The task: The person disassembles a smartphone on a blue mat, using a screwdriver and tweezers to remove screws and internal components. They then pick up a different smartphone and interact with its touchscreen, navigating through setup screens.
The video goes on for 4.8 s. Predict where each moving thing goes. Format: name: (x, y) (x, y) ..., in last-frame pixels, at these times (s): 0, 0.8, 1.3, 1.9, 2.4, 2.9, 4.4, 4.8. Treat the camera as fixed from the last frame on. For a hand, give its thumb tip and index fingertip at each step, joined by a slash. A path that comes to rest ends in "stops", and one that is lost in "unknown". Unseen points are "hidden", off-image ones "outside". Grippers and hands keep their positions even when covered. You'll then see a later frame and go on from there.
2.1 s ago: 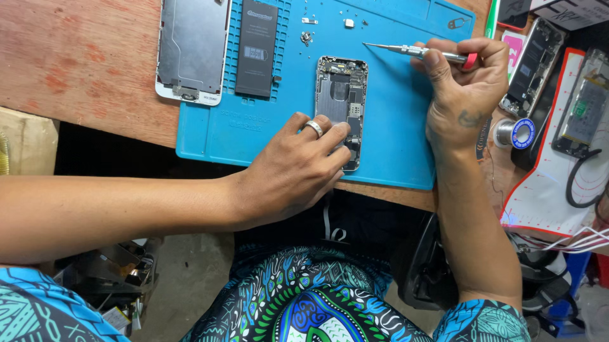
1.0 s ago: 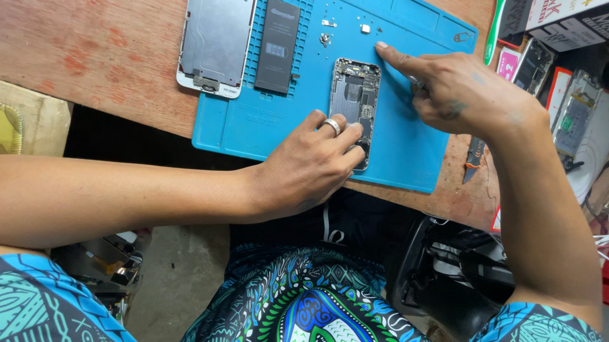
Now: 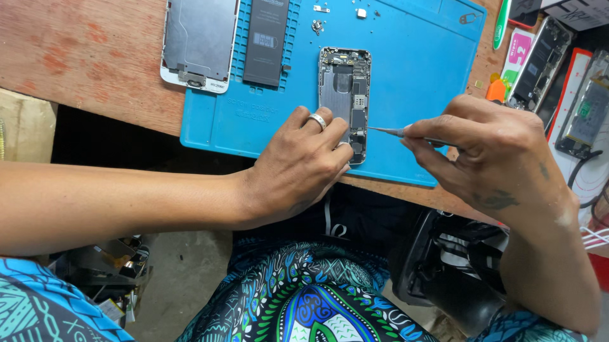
silver precision screwdriver with red cap: (423, 139) (425, 138) (432, 110) (421, 104) (434, 89) stops
right hand: (410, 147)/(410, 132) (410, 147)/(411, 132) (427, 112)/(437, 104) (414, 114)/(430, 114) (365, 144)/(365, 136) (361, 146)/(366, 136) (363, 145)/(356, 134) (364, 151)/(355, 139)

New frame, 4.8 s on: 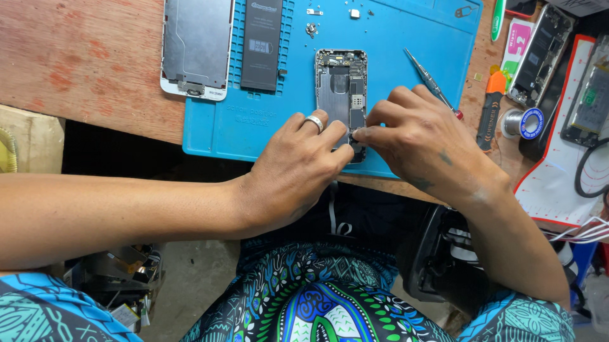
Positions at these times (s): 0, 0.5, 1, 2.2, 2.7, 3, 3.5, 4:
left hand: (323, 170)/(338, 156) (321, 169)/(336, 157) (333, 168)/(338, 144) (334, 164)/(339, 134) (332, 162)/(338, 129) (334, 162)/(337, 130) (335, 164)/(354, 122) (335, 165)/(347, 137)
right hand: (366, 149)/(357, 138) (367, 142)/(364, 134) (365, 150)/(362, 130) (359, 148)/(349, 130) (364, 143)/(349, 128) (366, 138)/(362, 129) (396, 124)/(396, 114) (368, 151)/(366, 127)

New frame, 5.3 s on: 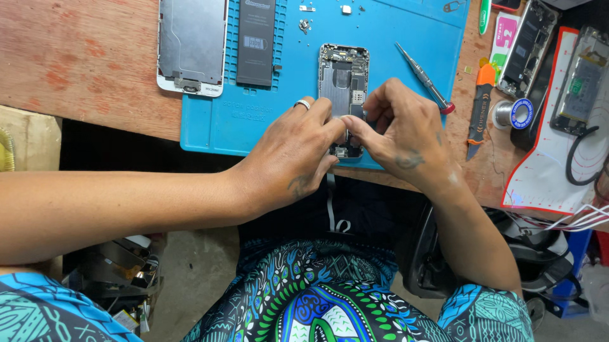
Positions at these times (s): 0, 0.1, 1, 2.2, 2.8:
left hand: (333, 162)/(341, 137) (334, 162)/(343, 133) (332, 162)/(331, 142) stops
right hand: (346, 122)/(372, 111) (343, 121)/(371, 100) (361, 114)/(379, 89) (384, 126)/(342, 112) (389, 89)/(389, 67)

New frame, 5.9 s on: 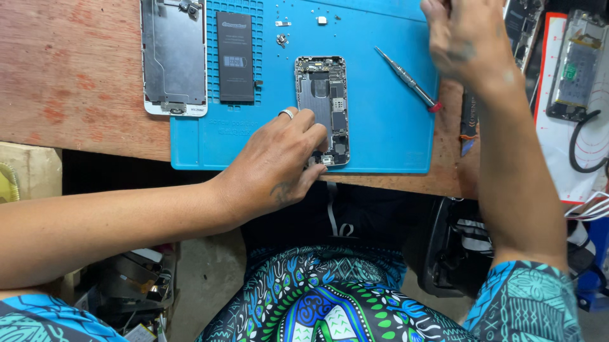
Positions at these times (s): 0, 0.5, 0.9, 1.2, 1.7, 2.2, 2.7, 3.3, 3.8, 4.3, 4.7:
metal safety pin: hidden (371, 116) (357, 116) (356, 117) (356, 116) (355, 114) (350, 112) (413, 3) stops
left hand: (318, 171)/(313, 149) (318, 173)/(330, 118) (319, 176)/(331, 119) (319, 177)/(330, 119) (320, 175)/(330, 119) (322, 174)/(334, 121) (315, 171)/(329, 122) (322, 172)/(333, 119) (322, 171)/(333, 118) stops
right hand: (429, 1)/(435, 11) (378, 107)/(372, 102) (366, 114)/(364, 110) (365, 115)/(364, 112) (364, 114)/(364, 111) (367, 112)/(363, 107) (359, 111)/(354, 104) (390, 96)/(391, 77) (433, 49)/(430, 45) (382, 108)/(384, 94) (361, 116)/(363, 101)

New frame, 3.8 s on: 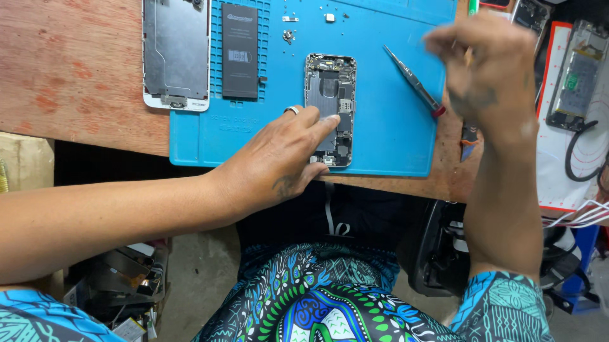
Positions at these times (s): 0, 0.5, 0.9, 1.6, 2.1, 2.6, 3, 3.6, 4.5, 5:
open smartphone housing: (329, 110) (333, 110) (333, 111) (334, 110) (338, 110) stops
L-shaped phone logic board: (346, 100) (346, 100) (346, 100) (346, 100) (346, 100) (346, 100) (346, 100) (346, 100) (348, 122) (347, 93)
small metal SIM tray: hidden hidden (358, 106) (361, 108) (393, 42) hidden hidden hidden hidden hidden
left hand: (321, 170)/(335, 117) (327, 170)/(339, 121) (326, 170)/(339, 118) (324, 169)/(339, 119) (328, 169)/(343, 118) (332, 168)/(346, 119) (329, 172)/(339, 132) (327, 169)/(334, 136) (325, 167)/(331, 150) (329, 168)/(334, 149)
right hand: (438, 52)/(435, 48) (384, 109)/(386, 95) (362, 116)/(365, 101) (367, 120)/(369, 101) (400, 51)/(408, 43) unknown

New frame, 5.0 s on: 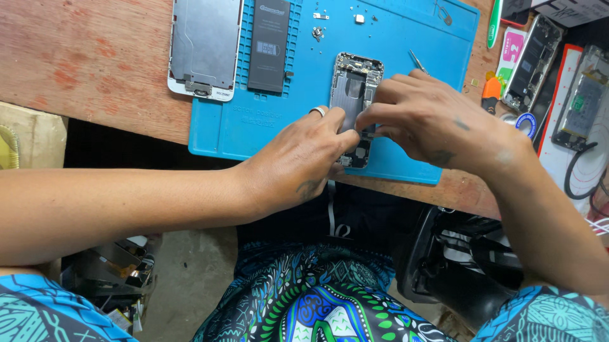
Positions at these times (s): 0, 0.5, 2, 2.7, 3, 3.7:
L-shaped phone logic board: (371, 95) (370, 103) (371, 101) (379, 93) (384, 91) (407, 98)
left hand: (337, 169)/(344, 150) (335, 172)/(345, 150) (329, 114)/(341, 73) (330, 115)/(342, 73) (330, 114)/(341, 73) (329, 135)/(339, 102)
right hand: (378, 137)/(365, 126) (376, 144)/(361, 127) (370, 150)/(370, 127) (381, 137)/(387, 116) (388, 134)/(395, 115) (389, 137)/(402, 124)

